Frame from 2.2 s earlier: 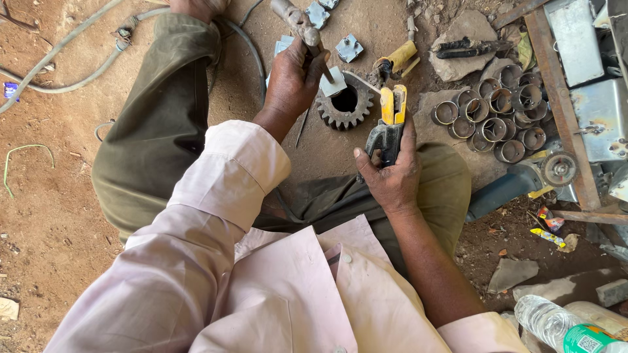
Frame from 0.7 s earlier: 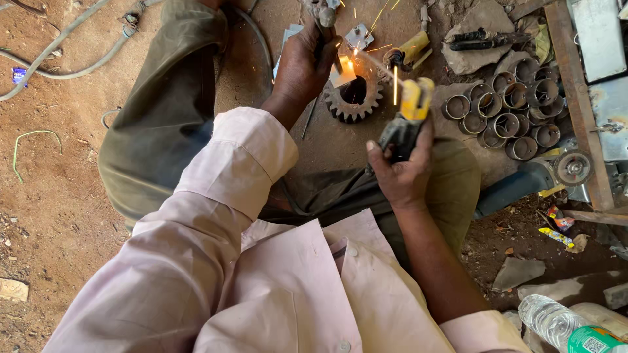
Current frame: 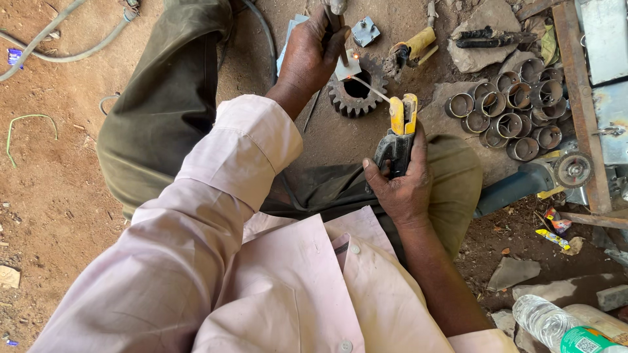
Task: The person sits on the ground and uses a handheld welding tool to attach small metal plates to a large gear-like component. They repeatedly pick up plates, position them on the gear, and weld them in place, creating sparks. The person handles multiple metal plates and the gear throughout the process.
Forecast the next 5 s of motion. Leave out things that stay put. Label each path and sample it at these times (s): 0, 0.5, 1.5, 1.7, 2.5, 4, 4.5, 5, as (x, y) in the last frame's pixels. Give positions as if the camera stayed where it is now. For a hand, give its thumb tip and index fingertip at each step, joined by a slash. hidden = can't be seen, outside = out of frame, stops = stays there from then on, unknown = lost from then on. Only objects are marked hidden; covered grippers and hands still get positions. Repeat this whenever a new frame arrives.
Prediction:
yellow and black welding electrode holder: (399, 135) (396, 135) (405, 136) (403, 135) (417, 141) (342, 146) (344, 145) (387, 157)
small metal ball-peen hammer: (334, 16) (332, 17) (336, 16) (335, 18) (336, 15) (340, 15) (343, 21) (315, 34)
left hand: (347, 31)/(342, 29) (345, 33)/(342, 20) (346, 31)/(339, 33) (347, 32)/(339, 32) (347, 33)/(340, 27) (350, 31)/(347, 17) (350, 32)/(345, 20) (332, 49)/(329, 41)
right hand: (367, 161)/(412, 118) (363, 160)/(409, 115) (370, 162)/(418, 121) (368, 161)/(416, 119) (377, 160)/(431, 128) (344, 168)/(348, 121) (344, 167)/(349, 121) (365, 176)/(400, 131)

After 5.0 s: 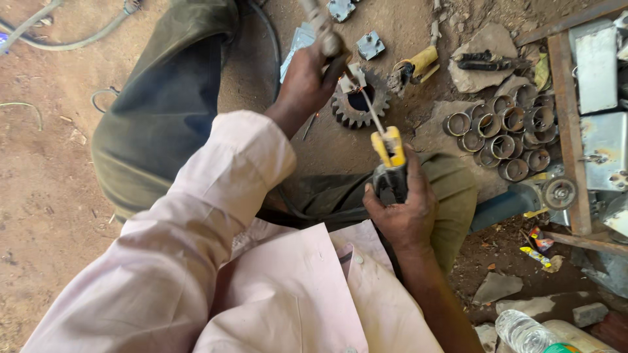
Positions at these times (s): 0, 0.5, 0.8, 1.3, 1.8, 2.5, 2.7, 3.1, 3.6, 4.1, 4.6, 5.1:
yellow and black welding electrode holder: (394, 169) (398, 121) (394, 118) (393, 119) (400, 120) (397, 122) (439, 128) (493, 184) (504, 194) (518, 208) (517, 207) (515, 197)
small metal ball-peen hammer: (330, 44) (294, 87) (294, 85) (295, 82) (297, 82) (295, 83) (295, 72) (327, 47) (311, 58) (381, 153) hidden hidden
square metal plate with ring base: (351, 78) (351, 78) (351, 78) (351, 78) (351, 78) (351, 78) (351, 78) (352, 80) (336, 45) stops
short steel pipe ring: (490, 125) (490, 125) (490, 125) (490, 125) (490, 125) (490, 125) (490, 125) (490, 125) (490, 125) (490, 125) (504, 115) (481, 110)
left hand: (346, 60)/(342, 52) (329, 87)/(324, 78) (331, 85)/(325, 76) (331, 83)/(328, 76) (332, 84)/(327, 75) (331, 83)/(331, 79) (331, 76)/(330, 75) (338, 81)/(329, 80) (343, 73)/(340, 74) (364, 167)/(359, 162) (491, 138)/(503, 128) (477, 119)/(478, 116)
right hand: (370, 185)/(409, 145) (366, 147)/(412, 102) (363, 145)/(408, 98) (364, 147)/(408, 101) (367, 143)/(415, 103) (367, 151)/(411, 107) (395, 143)/(456, 116) (453, 194)/(480, 182) (493, 202)/(501, 178) (522, 222)/(508, 194) (521, 223)/(510, 192) (519, 214)/(503, 183)

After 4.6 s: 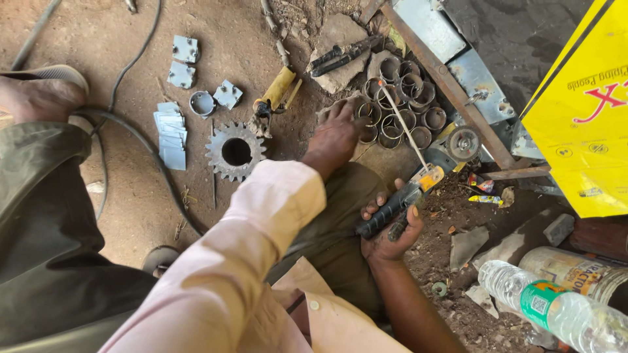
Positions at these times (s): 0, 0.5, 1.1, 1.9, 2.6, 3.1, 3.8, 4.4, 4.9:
yellow and black welding electrode holder: (408, 193) (402, 185) (392, 203) (390, 212) (388, 209) (387, 207) (386, 206) stops
short steel pipe ring: (364, 111) (336, 121) (232, 196) (211, 225) (206, 171) (207, 166) (207, 166) (207, 166) hidden
square metal plate: (173, 159) (173, 159) (173, 159) (173, 159) (173, 159) (173, 159) (165, 176) (162, 168) (205, 167)
left hand: (360, 138)/(367, 124) (332, 135)/(333, 130) (202, 241)/(204, 171) (159, 263)/(197, 210) (213, 191)/(189, 162) (162, 185)/(140, 172) (171, 189)/(146, 179) (176, 180)/(153, 162) (205, 186)/(188, 152)
right hand: (416, 209)/(399, 181) (410, 201)/(389, 175) (401, 214)/(378, 192) (400, 221)/(376, 200) (400, 219)/(374, 198) (399, 216)/(372, 194) stops

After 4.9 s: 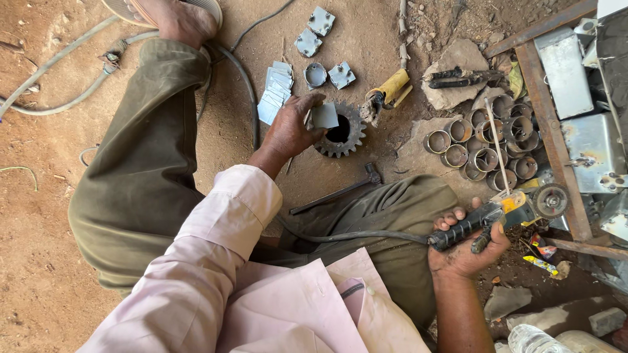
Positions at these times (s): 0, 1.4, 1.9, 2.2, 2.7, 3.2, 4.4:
yellow and black welding electrode holder: (491, 212) (491, 212) (490, 213) (493, 210) (482, 198) (403, 162) (386, 161)
small metal ball-peen hammer: (345, 190) (345, 190) (355, 183) (351, 183) (278, 80) (308, 76) (312, 81)
left hand: (323, 134)/(322, 97) (304, 157)/(291, 135) (331, 191)/(335, 187) (329, 210)/(328, 200) (310, 96)/(304, 90) (326, 92)/(320, 90) (328, 96)/(324, 93)
right hand: (502, 227)/(476, 200) (504, 227)/(477, 200) (503, 226)/(476, 200) (504, 225)/(478, 198) (468, 208)/(468, 189) (365, 182)/(415, 149) (353, 183)/(394, 146)

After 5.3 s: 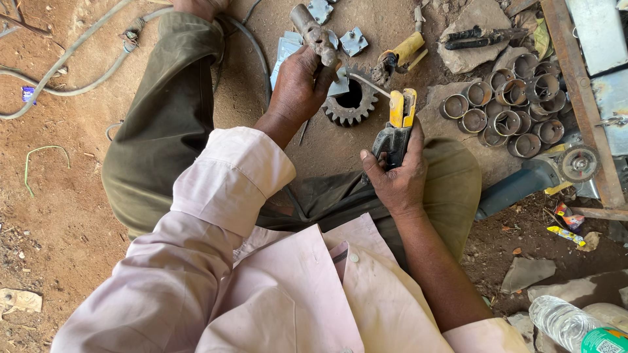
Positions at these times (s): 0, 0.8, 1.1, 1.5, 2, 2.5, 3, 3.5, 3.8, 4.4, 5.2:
yellow and black welding electrode holder: (398, 129) (399, 130) (419, 138) (389, 153) (382, 151) (381, 148) (392, 146) (383, 124) (375, 122) (380, 121) (369, 154)
small metal ball-peen hammer: (323, 47) (324, 41) (321, 41) (320, 42) (324, 41) (326, 41) (326, 40) (287, 96) (286, 98) (289, 95) (317, 37)
left hand: (338, 65)/(333, 63) (335, 63)/(333, 56) (335, 64)/(329, 59) (335, 63)/(329, 59) (338, 62)/(330, 62) (330, 48)/(335, 48) (339, 60)/(335, 52) (318, 92)/(315, 86) (320, 94)/(314, 87) (319, 95)/(317, 87) (334, 51)/(326, 51)
right hand: (364, 153)/(410, 114) (367, 154)/(410, 116) (377, 154)/(431, 125) (359, 177)/(401, 133) (354, 176)/(393, 132) (353, 175)/(388, 129) (361, 170)/(406, 131) (350, 151)/(397, 108) (344, 149)/(388, 104) (348, 149)/(393, 107) (348, 176)/(381, 129)

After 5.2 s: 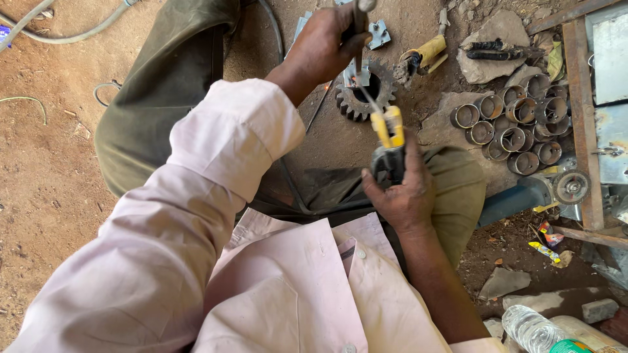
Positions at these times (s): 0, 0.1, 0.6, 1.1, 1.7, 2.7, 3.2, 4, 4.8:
yellow and black welding electrode holder: (391, 149) (373, 151) (359, 145) (360, 144) (355, 168) (533, 194) (549, 202) (542, 200) (531, 203)
small metal ball-peen hammer: (360, 20) (368, 19) (369, 20) (370, 21) (370, 21) (340, 44) hidden hidden hidden
short steel pipe ring: hidden hidden hidden hidden hidden (370, 14) outside stops
square metal plate: (357, 75) (357, 75) (357, 75) (357, 75) (357, 75) (379, 15) outside stops
short steel pipe ring: (465, 116) (465, 116) (465, 116) (465, 116) (465, 116) (465, 116) (465, 116) (469, 131) (408, 118)
left hand: (368, 39)/(360, 37) (374, 40)/(365, 35) (376, 39)/(368, 34) (375, 38)/(368, 38) (377, 40)/(367, 37) (357, 75)/(354, 71) (384, 146)/(380, 148) (479, 141)/(482, 125) (380, 115)/(426, 102)
right hand: (366, 169)/(409, 126) (358, 169)/(388, 124) (355, 167)/(367, 121) (354, 166)/(367, 120) (353, 183)/(362, 140) (497, 195)/(532, 181) (539, 207)/(540, 186) (536, 205)/(532, 185) (526, 207)/(523, 185)

